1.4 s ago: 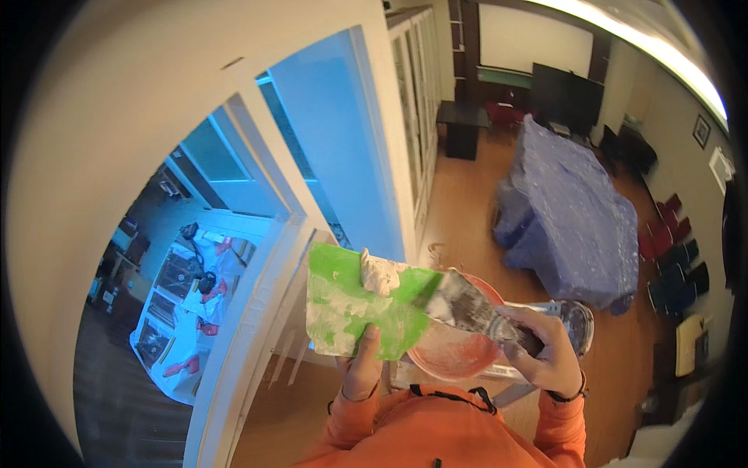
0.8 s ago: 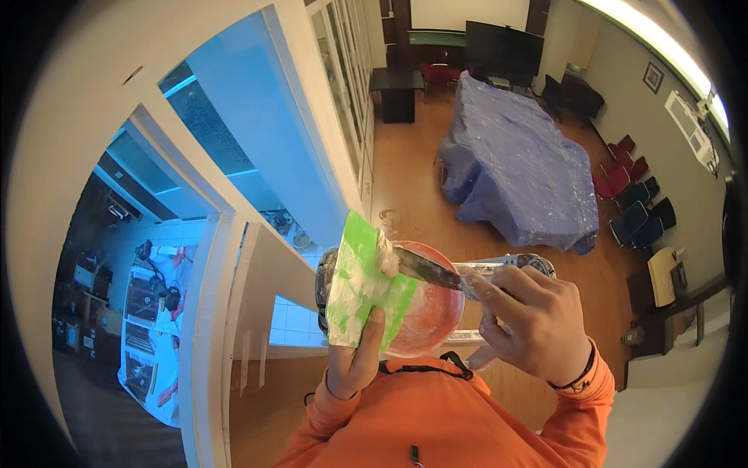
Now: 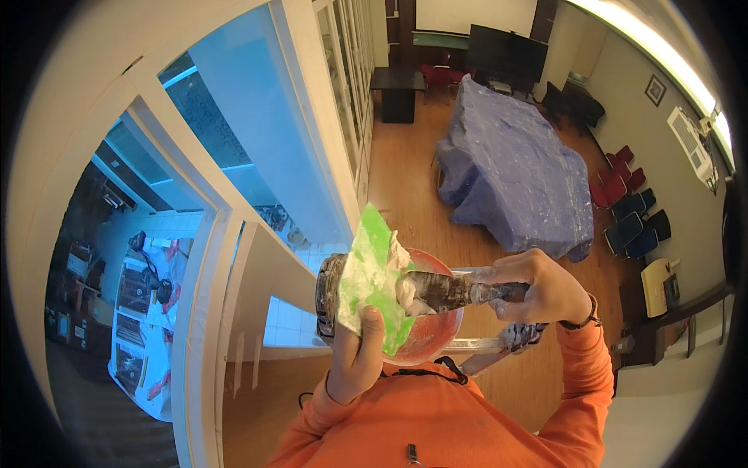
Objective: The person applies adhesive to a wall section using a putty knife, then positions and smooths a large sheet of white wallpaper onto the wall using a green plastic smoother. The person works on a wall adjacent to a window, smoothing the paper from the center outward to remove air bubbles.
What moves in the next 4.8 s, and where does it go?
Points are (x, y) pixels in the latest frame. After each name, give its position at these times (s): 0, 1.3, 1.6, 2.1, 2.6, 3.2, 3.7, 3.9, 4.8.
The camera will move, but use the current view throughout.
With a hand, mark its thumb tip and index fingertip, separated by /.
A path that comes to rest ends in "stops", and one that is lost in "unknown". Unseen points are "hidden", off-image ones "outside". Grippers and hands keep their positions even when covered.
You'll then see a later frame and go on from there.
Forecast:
green plastic smoother board: (374, 283) (278, 298) (279, 313) hidden hidden hidden hidden hidden hidden
metal putty knife: (463, 291) (377, 161) (236, 79) (172, 67) (158, 89) (161, 76) (166, 87) (166, 61) (161, 82)
left hand: (370, 310)/(369, 277) (246, 347)/(255, 294) (258, 352)/(258, 314) unknown
right hand: (505, 309)/(475, 280) (398, 197)/(379, 152) (248, 87)/(241, 65) (181, 91)/(177, 64) (174, 116)/(160, 94) (166, 104)/(162, 73) (187, 108)/(169, 84) (183, 82)/(168, 58) (184, 100)/(167, 86)

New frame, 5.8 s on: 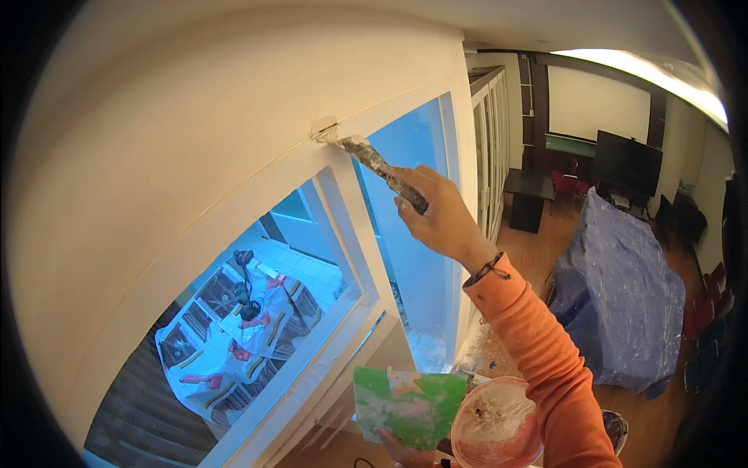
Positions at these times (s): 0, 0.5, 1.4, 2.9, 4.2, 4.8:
metal putty knife: (385, 172) (377, 180) (380, 108) (320, 78) (367, 101) (354, 76)
right hand: (405, 200)/(390, 168) (388, 215)/(378, 184) (408, 108)/(370, 110) (332, 60)/(311, 73) (383, 103)/(371, 99) (366, 77)/(355, 74)

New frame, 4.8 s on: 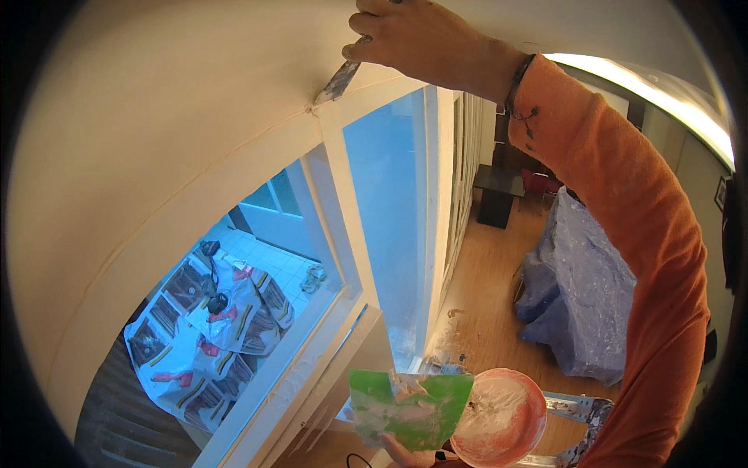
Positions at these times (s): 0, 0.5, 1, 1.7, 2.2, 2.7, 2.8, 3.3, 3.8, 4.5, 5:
metal putty knife: (359, 51) (358, 53) (399, 47) (379, 91) (376, 94) (373, 89) (375, 86) (388, 86) (404, 74) (342, 53) (332, 44)
right hand: (373, 53)/(360, 50) (381, 50)/(368, 49) (430, 48)/(397, 37) (395, 106)/(370, 68) (401, 116)/(375, 78) (410, 98)/(369, 75) (412, 98)/(368, 75) (418, 100)/(381, 76) (438, 86)/(398, 65) (371, 27)/(337, 48) (332, 16)/(327, 13)

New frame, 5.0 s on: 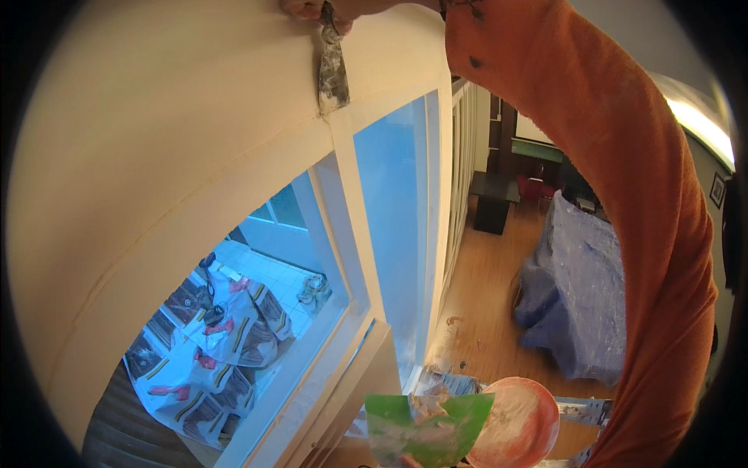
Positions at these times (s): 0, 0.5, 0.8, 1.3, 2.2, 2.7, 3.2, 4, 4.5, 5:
metal putty knife: (331, 49) (326, 50) (366, 27) (392, 96) (387, 109) (382, 111) (369, 117) (380, 124) (381, 128) (381, 120)
right hand: (331, 20)/(327, 16) (335, 25)/(331, 13) (383, 14)/(383, 1) (426, 108)/(395, 88) (410, 116)/(385, 107) (405, 115)/(382, 112) (396, 122)/(371, 113) (404, 131)/(381, 120) (406, 153)/(380, 126) (399, 143)/(383, 107)

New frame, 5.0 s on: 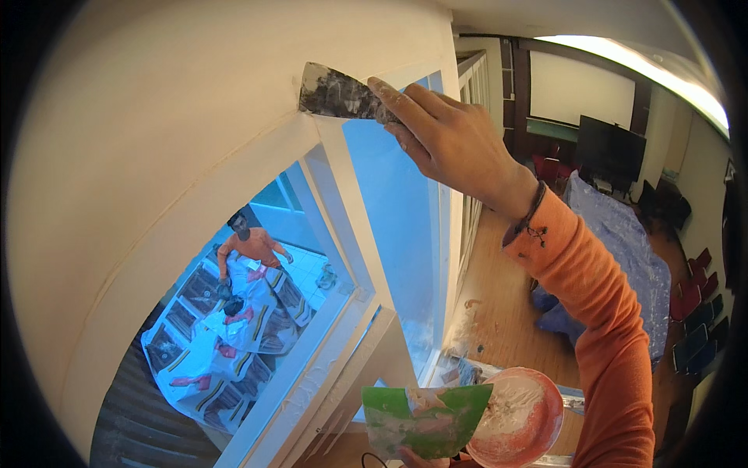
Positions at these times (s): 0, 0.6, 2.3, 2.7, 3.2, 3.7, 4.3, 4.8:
metal putty knife: (376, 103) (363, 97) (390, 80) (391, 78) (408, 75) (398, 79) (390, 82) (389, 82)
right hand: (397, 126)/(376, 90) (396, 115)/(369, 87) (417, 92)/(390, 71) (420, 88)/(391, 70) (436, 89)/(409, 67) (426, 90)/(397, 71) (425, 90)/(389, 73) (424, 92)/(389, 75)

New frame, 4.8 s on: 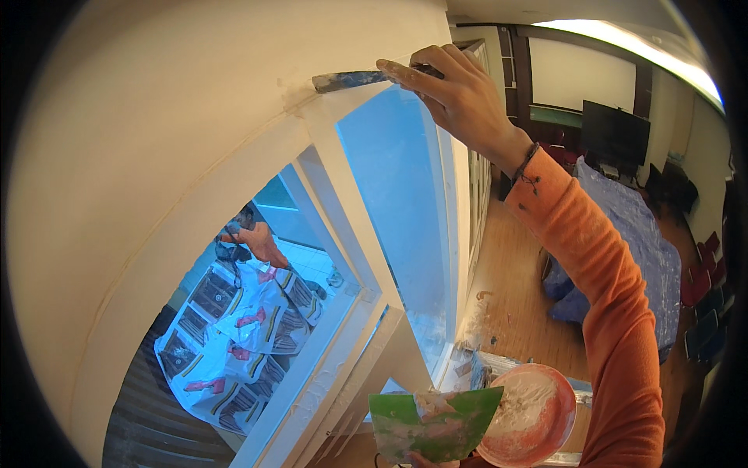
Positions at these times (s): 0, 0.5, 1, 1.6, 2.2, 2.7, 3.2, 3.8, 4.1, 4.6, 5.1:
green plastic smoother board: hidden hidden hidden (436, 405) (429, 455) outside outside (502, 462) outside (481, 463) (485, 422)
metal putty knife: (381, 76) (393, 63) (382, 57) (477, 172) (494, 439) outside (549, 450) (569, 443) (574, 442) (576, 414) hidden
right hand: (418, 83)/(380, 68) (429, 73)/(394, 55) (404, 52)/(381, 41) (473, 154)/(445, 142) (524, 442)/(489, 438) outside (589, 443)/(551, 458) (588, 440)/(569, 448) (593, 443)/(571, 448) (606, 422)/(593, 413) (588, 455)/(571, 435)

